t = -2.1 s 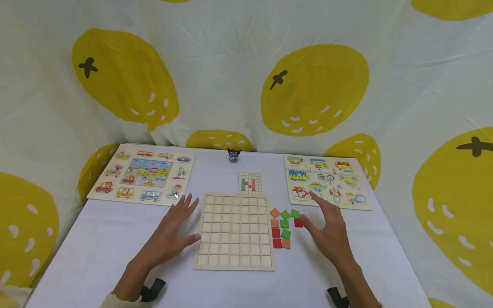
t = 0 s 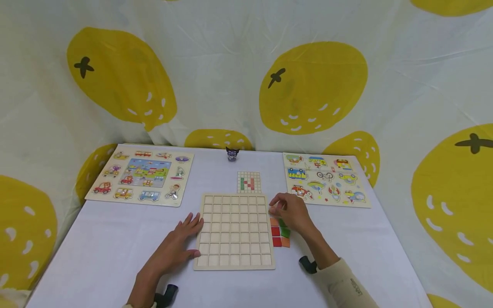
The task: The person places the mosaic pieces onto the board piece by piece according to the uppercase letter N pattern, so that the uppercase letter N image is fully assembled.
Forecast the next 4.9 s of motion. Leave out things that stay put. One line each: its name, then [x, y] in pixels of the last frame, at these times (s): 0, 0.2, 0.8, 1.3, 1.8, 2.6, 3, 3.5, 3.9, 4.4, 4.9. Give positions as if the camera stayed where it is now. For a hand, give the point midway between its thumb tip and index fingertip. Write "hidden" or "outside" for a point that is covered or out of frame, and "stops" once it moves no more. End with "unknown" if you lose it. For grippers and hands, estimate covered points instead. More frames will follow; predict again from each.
orange square tile: [273, 210] [265, 211] [248, 217] [244, 218] stops
orange square tile: [274, 222] [274, 222] hidden hidden hidden [274, 221] [274, 222] [261, 224] [249, 229] [244, 228] [244, 227]
right hand: [275, 209] [269, 210] [254, 216] [249, 217] [260, 213] [277, 222] [278, 222] [267, 224] [256, 229] [251, 227] [251, 228]

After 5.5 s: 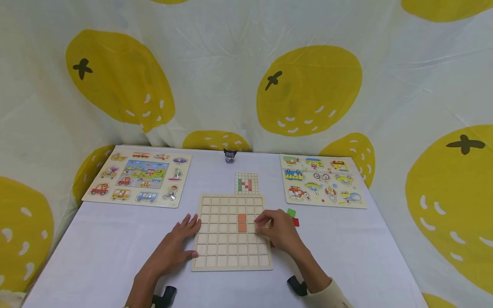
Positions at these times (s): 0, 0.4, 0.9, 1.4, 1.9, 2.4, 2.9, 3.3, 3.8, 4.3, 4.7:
orange square tile: hidden hidden hidden [283, 244] [283, 245] [277, 241] [254, 240] [244, 241] [243, 238] stops
right hand: [261, 227] [274, 230] [282, 236] [288, 245] [288, 248] [280, 241] [261, 239] [251, 240] [249, 238] [248, 237] [257, 233]

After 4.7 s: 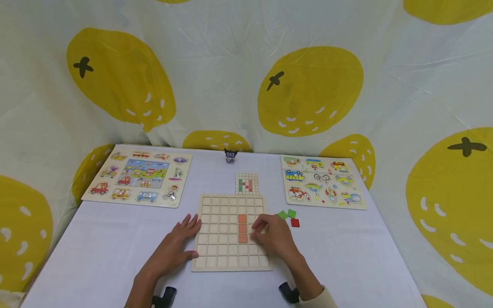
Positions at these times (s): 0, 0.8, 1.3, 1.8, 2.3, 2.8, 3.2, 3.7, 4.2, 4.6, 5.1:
red square tile: hidden [273, 233] [275, 234] [262, 237] [246, 247] [243, 247] stops
right hand: [257, 234] [276, 235] [277, 235] [268, 237] [252, 245] [249, 247] [249, 249] [270, 237] [279, 244] [278, 247] [278, 240]

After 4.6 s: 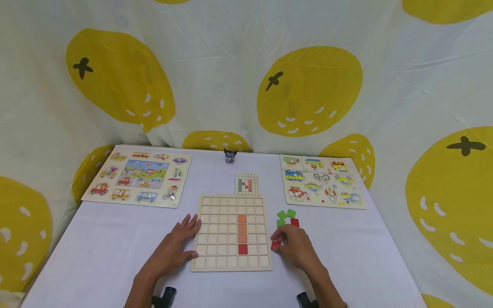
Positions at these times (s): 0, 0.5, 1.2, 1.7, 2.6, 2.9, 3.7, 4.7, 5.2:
red square tile: [276, 246] [272, 241] [248, 240] [235, 239] stops
red square tile: [295, 222] [295, 222] [295, 222] [295, 222] [295, 222] [295, 222] [294, 222] [290, 225] [267, 229]
right hand: [277, 247] [278, 240] [254, 239] [241, 238] [237, 238] [248, 231] [300, 223] [297, 227] [273, 229]

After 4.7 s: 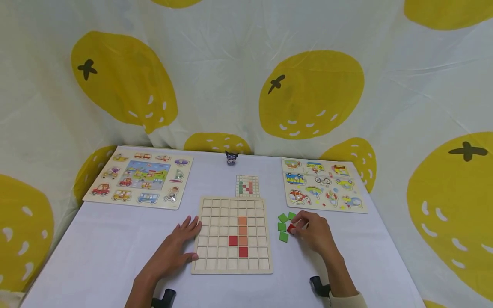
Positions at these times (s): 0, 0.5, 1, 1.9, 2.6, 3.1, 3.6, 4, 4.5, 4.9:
red square tile: [291, 228] [268, 231] [240, 235] [224, 230] stops
green square tile: [283, 218] [283, 218] [283, 218] [283, 218] [283, 218] [283, 218] [283, 218] [282, 218] [266, 216] [245, 219]
right hand: [298, 230] [274, 232] [245, 234] [230, 229] [239, 223] [273, 216] [288, 218] [286, 219] [272, 215] [251, 219]

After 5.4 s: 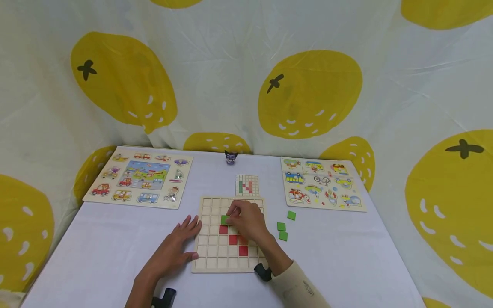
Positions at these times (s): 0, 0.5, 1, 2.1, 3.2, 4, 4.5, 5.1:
green square tile: [225, 220] [215, 219] stops
green square tile: [281, 227] [281, 227] [281, 227] hidden [282, 227] [247, 231] [222, 233] [213, 229]
right hand: [231, 220] [221, 219] [220, 220] [268, 223] [287, 228] [253, 230] [229, 232] [220, 229]

